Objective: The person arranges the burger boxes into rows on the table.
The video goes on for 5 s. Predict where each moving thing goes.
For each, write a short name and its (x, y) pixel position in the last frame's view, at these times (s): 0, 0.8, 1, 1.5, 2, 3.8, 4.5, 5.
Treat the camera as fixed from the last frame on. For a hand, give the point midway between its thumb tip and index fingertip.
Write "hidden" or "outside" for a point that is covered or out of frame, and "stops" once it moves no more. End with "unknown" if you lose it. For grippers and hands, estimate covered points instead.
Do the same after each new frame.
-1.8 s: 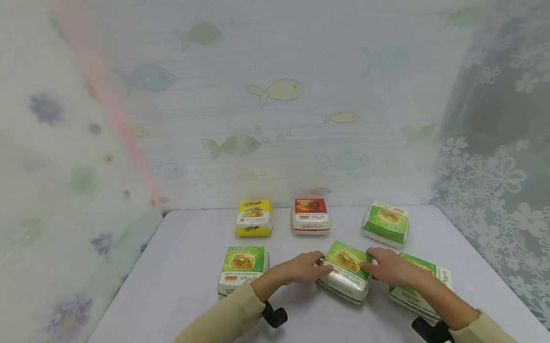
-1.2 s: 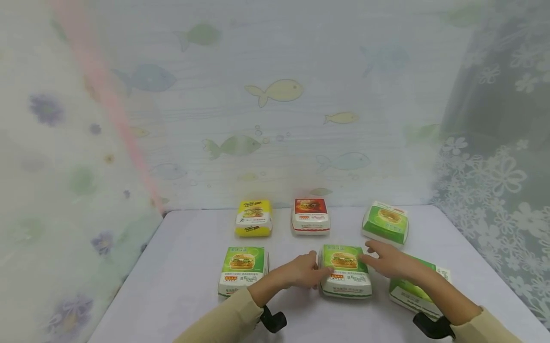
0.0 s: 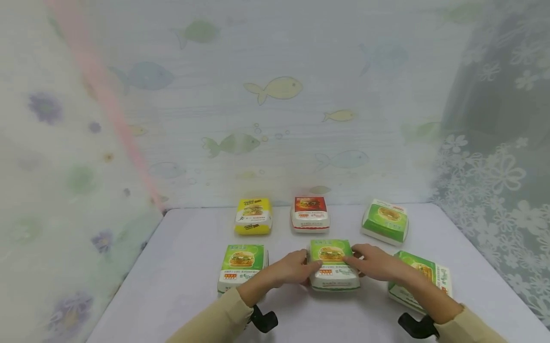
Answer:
green and white burger box: (333, 264) (317, 267) stops
left hand: (314, 265) (300, 267) (300, 267) (299, 267) (296, 250) (361, 216) (363, 224) (363, 224)
right hand: (343, 256) (327, 260) (327, 261) (329, 260) (340, 254) (408, 209) (400, 213) (400, 215)

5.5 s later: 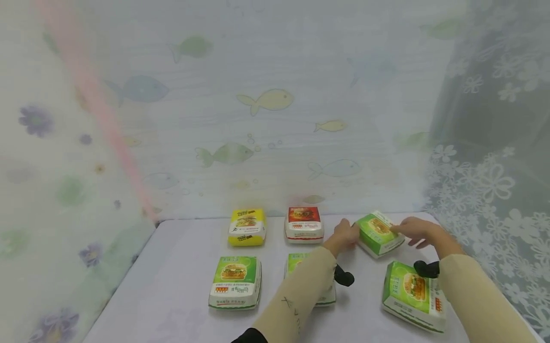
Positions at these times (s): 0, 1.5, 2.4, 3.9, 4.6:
green and white burger box: (378, 233) (377, 234) (374, 235) (373, 234) (361, 223)
left hand: (350, 226) (352, 230) (347, 226) (358, 237) (346, 227)
right hand: (394, 230) (396, 230) (389, 233) (385, 247) (373, 236)

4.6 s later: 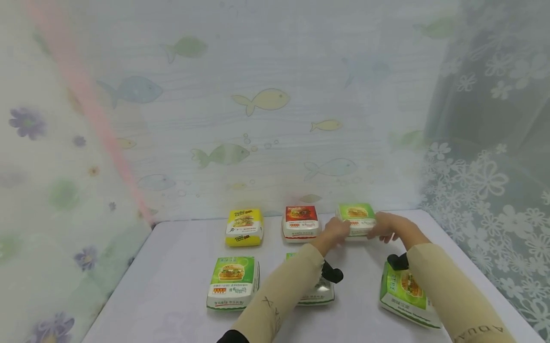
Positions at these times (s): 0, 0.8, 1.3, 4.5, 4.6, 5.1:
green and white burger box: (411, 293) (411, 293) (411, 293) (410, 286) (405, 281) (381, 266)
left hand: (344, 225) (344, 224) (344, 225) (379, 275) (375, 270) (360, 258)
right hand: (370, 234) (368, 234) (382, 235) (412, 272) (408, 269) (387, 256)

